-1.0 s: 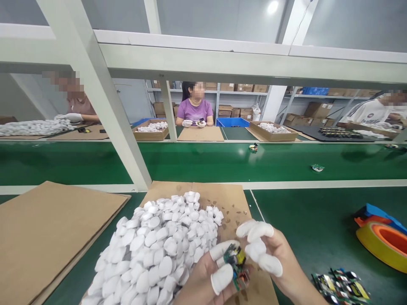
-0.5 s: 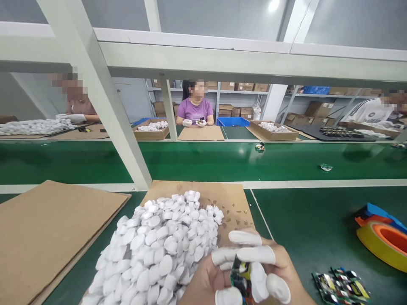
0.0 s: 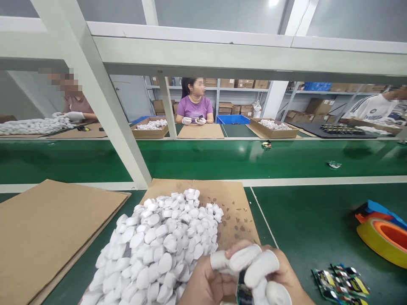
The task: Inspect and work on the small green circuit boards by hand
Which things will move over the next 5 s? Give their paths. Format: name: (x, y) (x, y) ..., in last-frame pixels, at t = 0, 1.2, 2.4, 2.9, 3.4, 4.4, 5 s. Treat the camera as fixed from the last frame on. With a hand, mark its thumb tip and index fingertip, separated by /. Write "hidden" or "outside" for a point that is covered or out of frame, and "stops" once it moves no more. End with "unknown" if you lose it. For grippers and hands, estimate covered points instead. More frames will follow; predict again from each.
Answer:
small green circuit board: (244, 293) (245, 302) (245, 300) hidden hidden outside outside
white oval pad: (260, 293) hidden hidden hidden hidden outside outside
left hand: outside/(242, 258) (246, 282)/(234, 281) unknown
right hand: outside/(256, 283) outside outside unknown

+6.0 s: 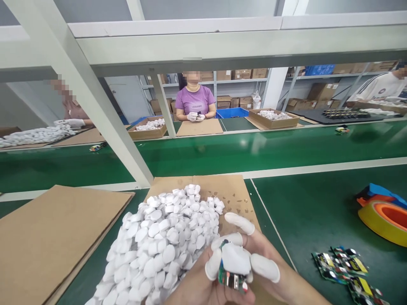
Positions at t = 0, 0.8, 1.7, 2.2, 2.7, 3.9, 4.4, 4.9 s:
small green circuit board: (232, 273) (233, 282) (231, 283) (234, 284) (240, 284) (251, 292) (242, 280) (242, 282)
white oval pad: (236, 259) (239, 272) (239, 289) (242, 292) (247, 294) (259, 291) (249, 281) (251, 287)
left hand: (216, 241)/(241, 242) (237, 274)/(254, 272) (233, 270)/(239, 259) (251, 299)/(245, 273) outside/(248, 271) outside/(235, 291) (264, 300)/(241, 294) outside/(243, 281)
right hand: (254, 260)/(229, 227) (255, 263)/(217, 247) (245, 304)/(221, 277) outside/(224, 278) outside/(234, 304) outside (235, 301)/(220, 291) (240, 273)/(231, 294)

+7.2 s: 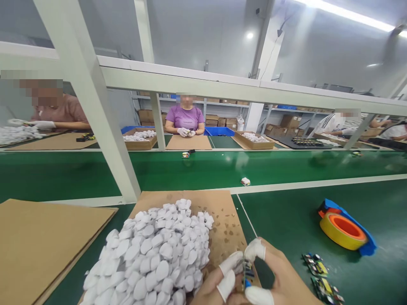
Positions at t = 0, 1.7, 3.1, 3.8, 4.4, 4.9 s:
small green circuit board: (247, 273) (233, 281) (216, 251) (220, 252) (222, 260) (222, 259)
white oval pad: hidden hidden (227, 242) (234, 226) (234, 235) (235, 241)
left hand: (228, 267)/(234, 253) (224, 259)/(236, 256) (210, 240)/(220, 240) (215, 243)/(222, 238) (214, 251)/(225, 241) (216, 249)/(227, 245)
right hand: (247, 285)/(251, 269) (222, 269)/(219, 277) (226, 260)/(231, 262) (236, 228)/(231, 224) (234, 233)/(221, 223) (229, 248)/(218, 235)

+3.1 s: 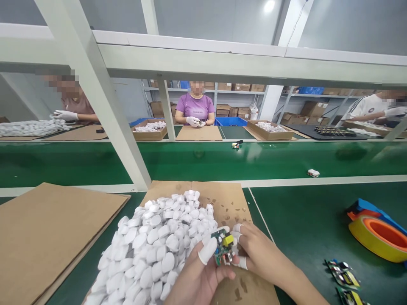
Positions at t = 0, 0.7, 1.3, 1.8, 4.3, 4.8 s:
small green circuit board: (224, 247) (228, 252) (230, 262) (231, 260) (243, 281) (250, 288)
white oval pad: (236, 236) (245, 222) (245, 233) (245, 239) (254, 296) (259, 297)
left hand: (217, 237)/(229, 237) (223, 242)/(231, 235) (222, 251)/(234, 240) (223, 248)/(237, 244) outside/(252, 279) outside/(264, 277)
right hand: (235, 254)/(241, 258) (247, 225)/(242, 220) (244, 231)/(231, 218) (239, 245)/(226, 230) outside/(240, 292) outside/(249, 304)

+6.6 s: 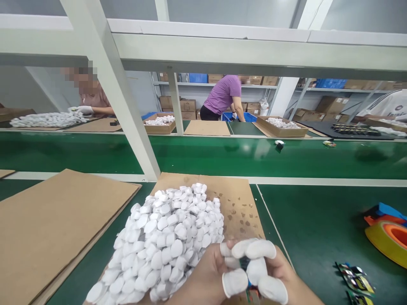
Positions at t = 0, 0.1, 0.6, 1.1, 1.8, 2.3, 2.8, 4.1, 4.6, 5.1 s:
small green circuit board: (249, 278) (248, 279) (251, 282) (256, 292) (266, 290) (258, 289) (259, 279) (247, 281) (253, 281) (255, 279)
white oval pad: (257, 271) (257, 275) (265, 289) (270, 300) (277, 298) (268, 290) (268, 279) (256, 289) (261, 287) (262, 283)
left hand: (257, 286)/(268, 282) (255, 287)/(269, 291) outside/(266, 280) (245, 281)/(251, 271) unknown
right hand: (263, 290)/(248, 256) (272, 293)/(253, 256) (280, 255)/(249, 239) (270, 295)/(250, 265) (292, 292)/(253, 276) outside outside/(253, 303) outside/(252, 289) outside/(249, 282) outside/(246, 291)

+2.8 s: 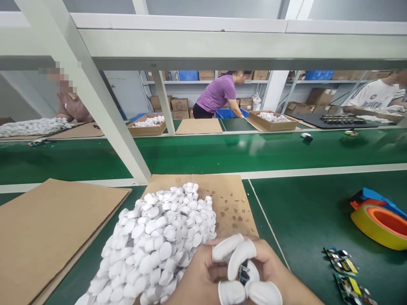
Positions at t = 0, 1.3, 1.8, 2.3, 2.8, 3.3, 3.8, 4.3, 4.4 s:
small green circuit board: (244, 275) (234, 278) (237, 278) (240, 275) (242, 272) (239, 275) (234, 268) (228, 253) (227, 250)
white oval pad: (252, 274) (243, 285) (245, 284) (247, 279) (249, 273) (244, 268) (240, 260) (231, 243) (230, 242)
left hand: (251, 303)/(251, 251) (232, 255)/(249, 261) (244, 297)/(252, 276) (243, 292)/(251, 268) outside/(246, 273) (245, 271)/(255, 276) (236, 260)/(255, 272) (228, 244)/(241, 251) (224, 240)/(236, 247)
right hand: outside/(237, 300) (269, 302)/(236, 286) outside/(233, 280) outside/(232, 288) outside/(239, 298) (242, 285)/(216, 267) (239, 274)/(212, 250) (247, 280)/(225, 226) (234, 284)/(227, 238)

